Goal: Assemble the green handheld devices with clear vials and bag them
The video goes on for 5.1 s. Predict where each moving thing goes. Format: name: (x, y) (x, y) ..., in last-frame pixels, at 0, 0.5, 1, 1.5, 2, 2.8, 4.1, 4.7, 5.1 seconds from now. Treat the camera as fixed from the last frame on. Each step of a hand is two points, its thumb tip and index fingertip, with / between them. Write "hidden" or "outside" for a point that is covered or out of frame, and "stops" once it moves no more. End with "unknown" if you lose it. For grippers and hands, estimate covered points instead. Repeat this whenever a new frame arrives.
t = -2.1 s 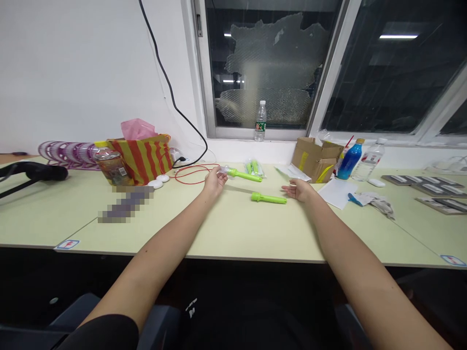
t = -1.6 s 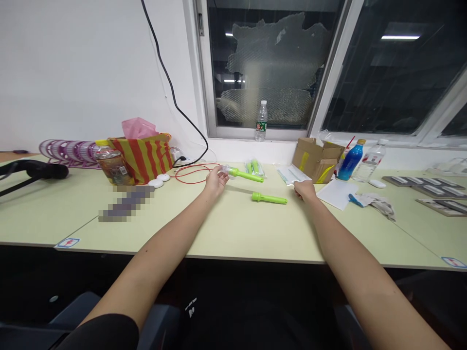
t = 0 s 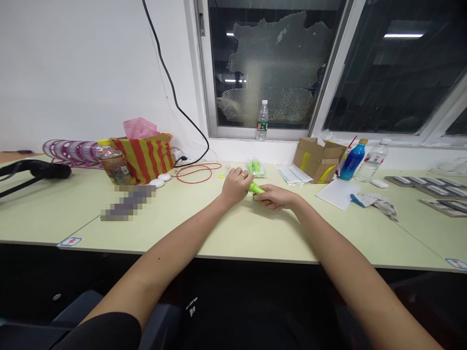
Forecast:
green handheld device: (263, 193) (259, 192) (258, 188) (267, 199) (259, 191) (266, 198) (261, 183) (264, 186) (268, 182)
right hand: (254, 199)/(259, 198) (256, 196)/(259, 197) (251, 194)/(254, 193) (254, 189)/(260, 198) (253, 194)/(258, 193) (256, 186)/(258, 198) (263, 181)/(263, 189) (262, 189)/(260, 184) (267, 186)/(264, 180)

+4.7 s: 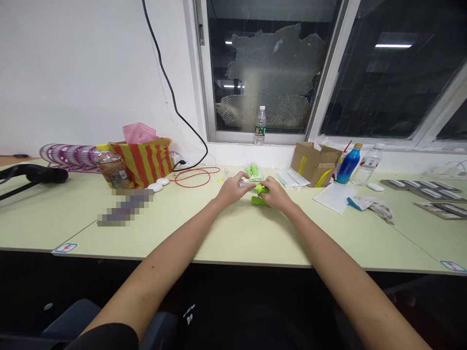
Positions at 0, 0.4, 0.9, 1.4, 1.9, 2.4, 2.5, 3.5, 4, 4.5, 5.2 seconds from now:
green handheld device: (263, 190) (266, 186) (267, 183) (269, 182) (269, 182) (269, 182) (269, 182) (269, 184) (268, 184) (268, 184) (265, 186)
clear plastic cap: (246, 183) (247, 180) (240, 175) (226, 173) stops
small clear vial: (254, 185) (257, 181) (258, 178) (260, 175) (261, 175) (261, 176) (260, 176) (260, 177) (260, 177) (259, 177) (253, 181)
left hand: (255, 186)/(249, 181) (252, 181)/(249, 179) (237, 167)/(237, 174) (223, 165)/(223, 171) (225, 177)/(221, 178) (226, 182)/(221, 178) (225, 181)/(222, 179) (227, 181)/(222, 179) (227, 181)/(222, 179) (228, 177)/(226, 174) (249, 185)/(252, 180)

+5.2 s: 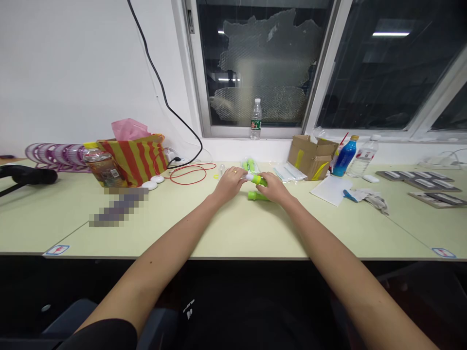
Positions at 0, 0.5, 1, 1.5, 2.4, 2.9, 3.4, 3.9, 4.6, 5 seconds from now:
small clear vial: (250, 176) (232, 168) (231, 173) (230, 174) (231, 174) (230, 174) (227, 177) stops
left hand: (246, 180)/(248, 175) (231, 168)/(234, 167) (230, 177)/(231, 176) (228, 176)/(230, 175) (231, 175)/(232, 176) (229, 174)/(231, 174) (217, 170)/(220, 168) (257, 186)/(254, 172) (257, 190)/(253, 189) (256, 188)/(254, 187)
right hand: (259, 186)/(258, 177) (262, 184)/(262, 176) (261, 184)/(261, 176) (261, 184)/(261, 177) (261, 184)/(261, 177) (261, 184)/(260, 177) (259, 184)/(259, 177) (255, 185)/(253, 179) (252, 192)/(262, 195) (253, 193)/(263, 196)

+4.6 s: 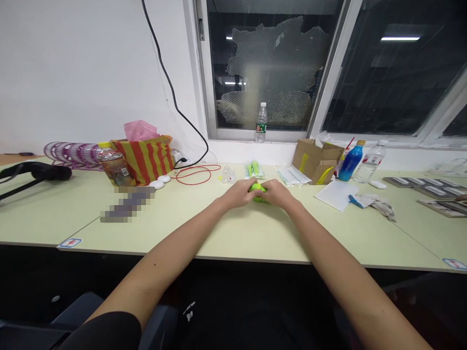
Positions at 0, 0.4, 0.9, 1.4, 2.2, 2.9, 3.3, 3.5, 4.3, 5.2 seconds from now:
green handheld device: (260, 188) (261, 189) (262, 187) (256, 181) (269, 181) (270, 181) (269, 181) (270, 181) (272, 181) (262, 197)
small yellow plastic piece: hidden hidden hidden hidden (215, 169) (216, 177) (217, 179) stops
left hand: (261, 192)/(257, 191) (260, 190)/(258, 189) (256, 185)/(259, 182) (248, 174)/(248, 176) (215, 167)/(212, 165) (214, 178)/(216, 179) (217, 181)/(220, 182) (217, 181)/(220, 182) (218, 180)/(220, 180) (263, 208)/(264, 192)
right hand: (256, 193)/(265, 198) (256, 195)/(267, 198) (258, 193)/(264, 196) (253, 187)/(258, 189) (266, 184)/(269, 188) (267, 184)/(270, 189) (267, 185)/(270, 189) (266, 186)/(270, 190) (268, 183)/(273, 187) (260, 191)/(261, 199)

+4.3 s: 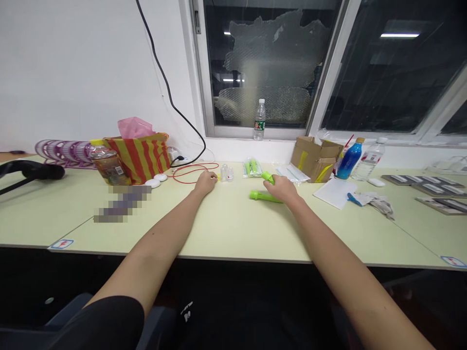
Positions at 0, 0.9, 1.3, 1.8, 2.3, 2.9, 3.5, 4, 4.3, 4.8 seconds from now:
green handheld device: (271, 179) (260, 196) (269, 197) (274, 197) (274, 197) (262, 193) stops
green handheld device: hidden hidden hidden hidden hidden hidden hidden (259, 169) (256, 170) (289, 177)
clear plastic bag with paper insert: hidden hidden hidden hidden hidden hidden hidden (259, 169) (256, 169) (291, 172)
left hand: (216, 179)/(217, 179) (261, 207)/(263, 190) (264, 206)/(265, 187) (265, 206)/(267, 188) (268, 209)/(267, 187) (259, 180)/(259, 174) (258, 167)/(260, 168) (262, 172)/(259, 173) (256, 155)/(257, 158) (284, 200)/(284, 201)
right hand: (267, 182)/(271, 186) (258, 189)/(260, 197) (265, 183)/(266, 193) (279, 178)/(278, 186) (283, 178)/(281, 186) (280, 179)/(279, 187) (278, 174)/(276, 179) (278, 174)/(276, 178) (282, 169)/(277, 172) (285, 164)/(280, 163)

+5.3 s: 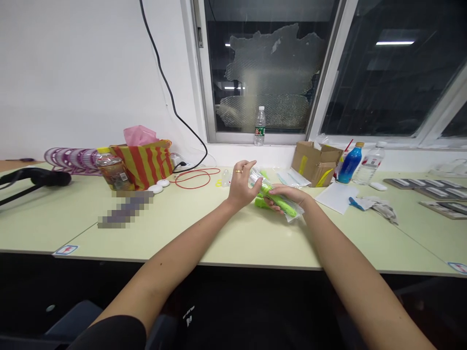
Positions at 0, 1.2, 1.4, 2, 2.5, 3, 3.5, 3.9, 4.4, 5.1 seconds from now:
green handheld device: (278, 200) (282, 198) (283, 200) (283, 199) (284, 199) (281, 199) (241, 163) (227, 192) (237, 206) (238, 207)
clear plastic bag with paper insert: (279, 199) (281, 198) (281, 199) (282, 199) (284, 199) (283, 199) (281, 192) (294, 181) (293, 178) (296, 172)
left hand: (260, 179)/(257, 165) (246, 172)/(248, 170) (245, 168)/(246, 171) (250, 176)/(245, 170) (253, 181)/(256, 178) (253, 181)/(256, 176) (217, 153)/(215, 152) (226, 167)/(226, 164) (240, 181)/(241, 179) (242, 182)/(242, 181)
right hand: (269, 194)/(269, 197) (273, 190)/(264, 195) (273, 192)/(264, 198) (274, 190)/(265, 196) (275, 189)/(266, 196) (275, 187)/(266, 195) (290, 202)/(276, 197) (297, 185)/(289, 181) (296, 184)/(293, 178) (297, 184)/(301, 177)

